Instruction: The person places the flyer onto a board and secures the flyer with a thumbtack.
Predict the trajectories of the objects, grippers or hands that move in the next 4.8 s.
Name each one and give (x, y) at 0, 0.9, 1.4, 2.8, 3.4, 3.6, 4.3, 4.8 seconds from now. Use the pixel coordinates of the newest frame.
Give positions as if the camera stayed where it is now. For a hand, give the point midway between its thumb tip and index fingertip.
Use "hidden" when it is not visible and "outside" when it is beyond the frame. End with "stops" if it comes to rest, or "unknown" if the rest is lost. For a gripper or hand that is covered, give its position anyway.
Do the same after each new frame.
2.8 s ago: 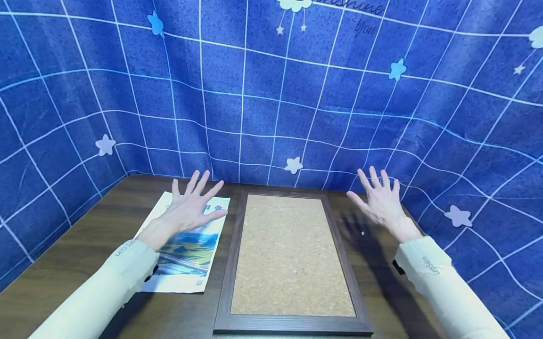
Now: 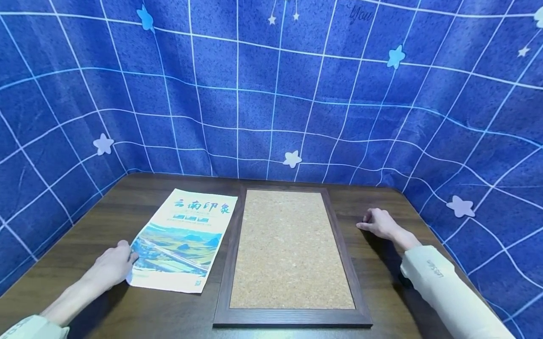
landscape travel flyer: (184, 239) (185, 207) (208, 200) (273, 229) (288, 239) stops
small thumbtack: hidden hidden hidden hidden hidden hidden (359, 224) (330, 201)
left hand: (126, 256) (132, 229) (157, 221) (232, 245) (249, 255) (250, 260) (239, 254) (250, 257)
right hand: (355, 224) (356, 227) (357, 227) (357, 225) (358, 226) (358, 226) (355, 222) (326, 201)

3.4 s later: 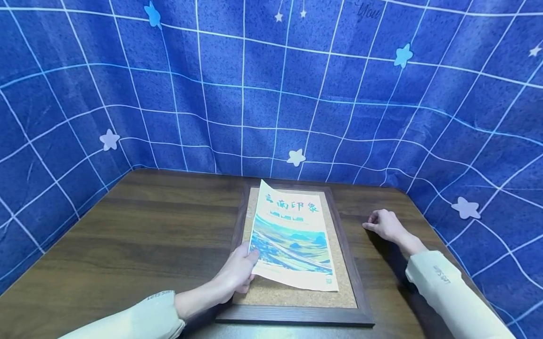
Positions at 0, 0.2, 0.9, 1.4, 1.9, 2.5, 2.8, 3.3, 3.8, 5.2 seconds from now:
small thumbtack: hidden hidden (363, 224) (334, 200) (303, 190) (290, 192) stops
right hand: (361, 225) (362, 225) (359, 221) (330, 200) (297, 190) (285, 192) stops

